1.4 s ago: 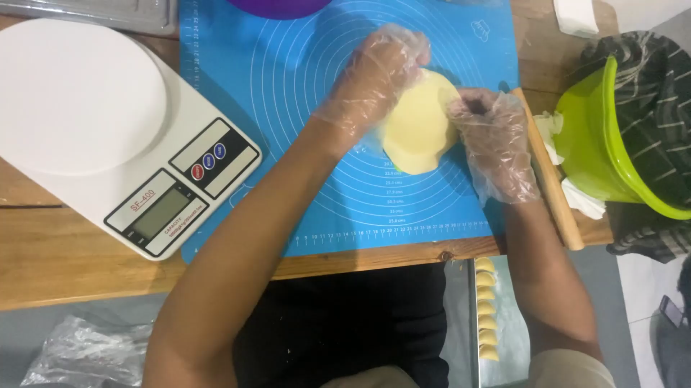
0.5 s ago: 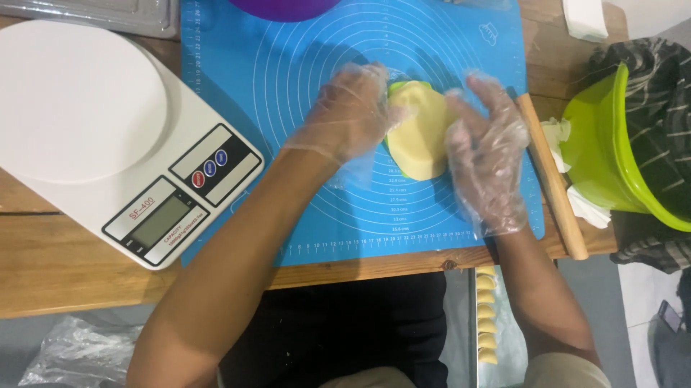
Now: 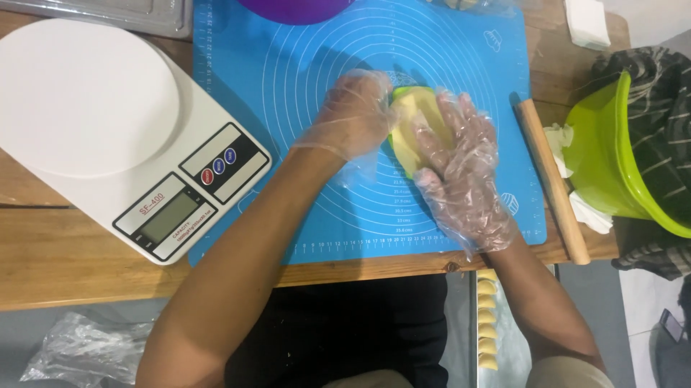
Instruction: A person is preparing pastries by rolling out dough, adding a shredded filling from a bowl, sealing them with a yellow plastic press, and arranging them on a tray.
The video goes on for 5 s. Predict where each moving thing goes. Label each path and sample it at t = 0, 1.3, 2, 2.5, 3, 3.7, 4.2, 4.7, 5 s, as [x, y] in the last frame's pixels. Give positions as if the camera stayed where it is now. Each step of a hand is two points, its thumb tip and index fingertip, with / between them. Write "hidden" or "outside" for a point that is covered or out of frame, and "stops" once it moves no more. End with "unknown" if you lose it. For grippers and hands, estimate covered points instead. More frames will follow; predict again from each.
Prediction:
flat round dough wrapper: [417, 131] [424, 136] [423, 139] [419, 146] [410, 144] [416, 152] [411, 155] stops
yellow-green plastic pastry press: [416, 129] [421, 133] [420, 135] [416, 141] [410, 141] [415, 146] stops
left hand: [396, 113]/[391, 111] [391, 108]/[392, 110] [385, 102]/[385, 113] [386, 104]/[380, 112] [391, 113]/[386, 126] [392, 112]/[380, 120] [390, 117]/[378, 126] [400, 122]/[385, 125] [400, 123]/[383, 122]
right hand: [417, 170]/[409, 122] [448, 113]/[449, 70] [452, 161]/[441, 125] [413, 216]/[421, 158] [408, 180]/[407, 140] [427, 169]/[442, 115] [422, 160]/[436, 123] [428, 158]/[461, 112] [397, 201]/[397, 139]

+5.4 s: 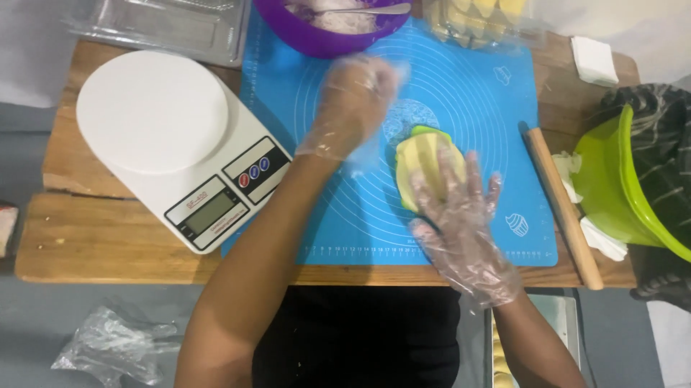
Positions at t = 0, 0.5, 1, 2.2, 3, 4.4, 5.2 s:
purple bowl of shredded filling: [333, 19] [344, 21] [337, 24] [437, 56] [415, 39] [437, 35] [434, 38]
metal spoon: [351, 11] [351, 11] [351, 11] [409, 114] [396, 82] [428, 55] [400, 90]
left hand: [390, 74]/[384, 101] outside [317, 29]/outside [407, 109]/[378, 67] [411, 95]/[328, 52] [390, 85]/[351, 43] [390, 104]/[341, 41]
right hand: [414, 224]/[420, 173] [438, 228]/[448, 175] [430, 197]/[430, 148] [449, 130]/[472, 118] [453, 92]/[446, 82] [483, 82]/[520, 104] [466, 118]/[436, 114]

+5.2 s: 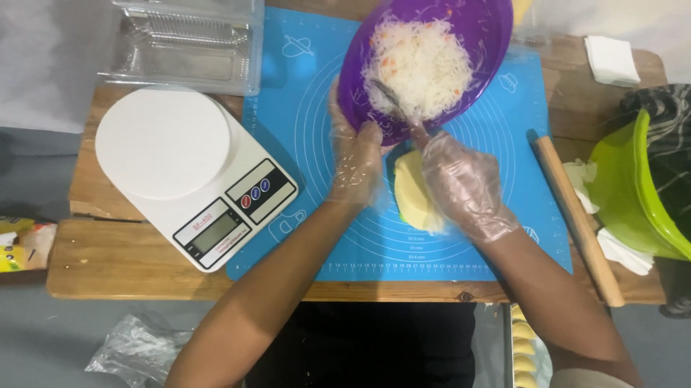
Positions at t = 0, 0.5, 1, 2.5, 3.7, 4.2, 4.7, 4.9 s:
purple bowl of shredded filling: [424, 60] [433, 67] [435, 68] [433, 67] [424, 78] stops
metal spoon: [399, 107] [408, 122] [402, 123] [397, 129] [478, 165] [483, 193] [486, 193] [487, 182]
spoonful of shredded filling: hidden hidden hidden hidden [457, 137] [446, 175] [435, 174] [435, 174]
left hand: [384, 126]/[335, 67] [393, 116]/[342, 71] [370, 88]/[340, 63] stops
right hand: [464, 135]/[433, 132] [449, 176]/[415, 145] [446, 147]/[443, 145] [421, 169]/[403, 146] [508, 199]/[489, 181] [515, 249]/[500, 220] [527, 231]/[528, 247] [524, 234]/[518, 201]

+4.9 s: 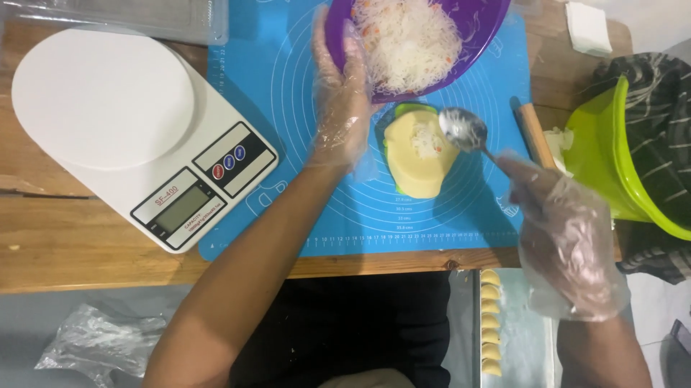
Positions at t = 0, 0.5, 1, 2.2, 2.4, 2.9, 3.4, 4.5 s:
purple bowl of shredded filling: [416, 37] [421, 20] [425, 16] [400, 11] [398, 11] [373, 11] [340, 18] outside
metal spoon: [482, 148] [432, 65] [388, 56] [379, 33] [396, 24] [503, 107] [475, 151] [356, 32]
left hand: [352, 41]/[318, 10] [337, 32]/outside [331, 35]/outside [330, 34]/[299, 3] [325, 38]/[293, 7] [301, 22]/[265, 2] [274, 18]/[239, 4] [330, 63]/[247, 28]
right hand: [516, 201]/[514, 166] [465, 94]/[453, 78] [419, 93]/[415, 59] [411, 86]/[387, 40] [425, 74]/[410, 31] [542, 154]/[515, 124] [515, 202]/[495, 167] [418, 145]/[429, 85]

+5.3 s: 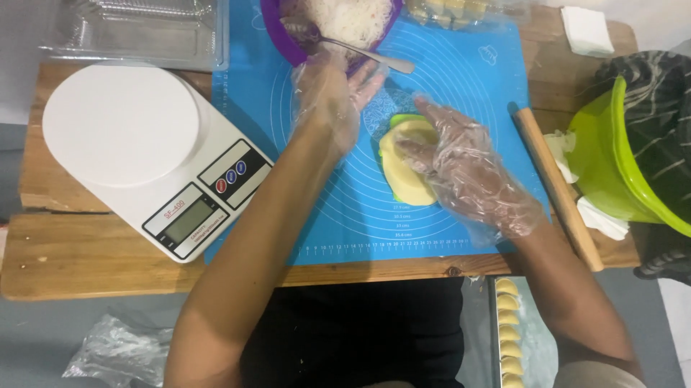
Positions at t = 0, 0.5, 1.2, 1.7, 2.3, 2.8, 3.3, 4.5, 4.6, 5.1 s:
flat round dough wrapper: [408, 164] [417, 163] [417, 163] [417, 163] [417, 163] [422, 161] [424, 179] [423, 161] stops
purple bowl of shredded filling: [330, 26] [348, 25] [342, 19] outside [325, 20] stops
left hand: [331, 51]/[336, 50] [354, 61]/[346, 65] [358, 69]/[353, 73] outside/[335, 16] [393, 106]/[390, 94] [419, 151]/[422, 132] [434, 162]/[457, 150] [418, 143]/[403, 136] [418, 145]/[402, 138] [414, 137]/[419, 120]
right hand: [398, 144]/[413, 105] [434, 137]/[449, 96] [472, 162]/[462, 130] [468, 165]/[458, 149] [456, 162]/[459, 135] [449, 190]/[437, 161] [493, 189]/[480, 130] [489, 185]/[476, 136] stops

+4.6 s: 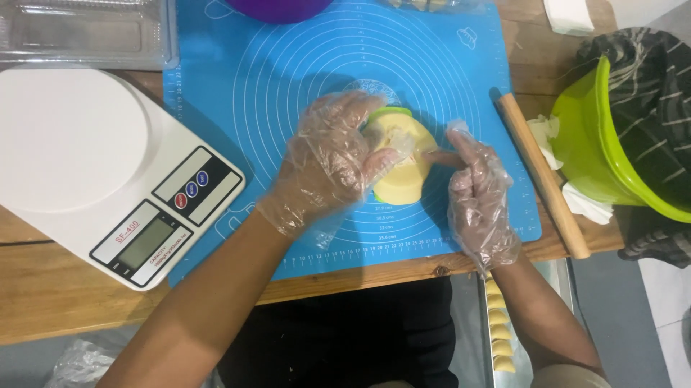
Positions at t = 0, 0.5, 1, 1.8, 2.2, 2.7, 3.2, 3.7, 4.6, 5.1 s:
flat round dough wrapper: [401, 158] [399, 158] [399, 158] [401, 158] [398, 158] [398, 158] [399, 159] [412, 178] [408, 191] [411, 174]
yellow-green plastic pastry press: [396, 153] [395, 153] [396, 153] [396, 153] [394, 154] [395, 154] [396, 154] [408, 172] [401, 182] [399, 168]
spoonful of shredded filling: [402, 147] [402, 149] [403, 150] [395, 147] [399, 150] [398, 152] [399, 152] [413, 170] [408, 192] [409, 173]
left hand: [393, 144]/[377, 136] [387, 137]/[392, 117] [390, 145]/[391, 131] [407, 161]/[412, 133] [380, 139]/[384, 128] [382, 140]/[376, 124] [366, 146]/[370, 110] [385, 144]/[383, 114] [372, 180]/[375, 155] [382, 152]/[381, 145]
right hand: [471, 187]/[453, 132] [475, 187]/[458, 133] [478, 190]/[461, 134] [462, 193]/[448, 134] [476, 179]/[457, 127] [466, 144]/[452, 122] [455, 142]/[445, 129] [446, 201]/[451, 167] [425, 192]/[438, 149] [463, 160]/[453, 145]

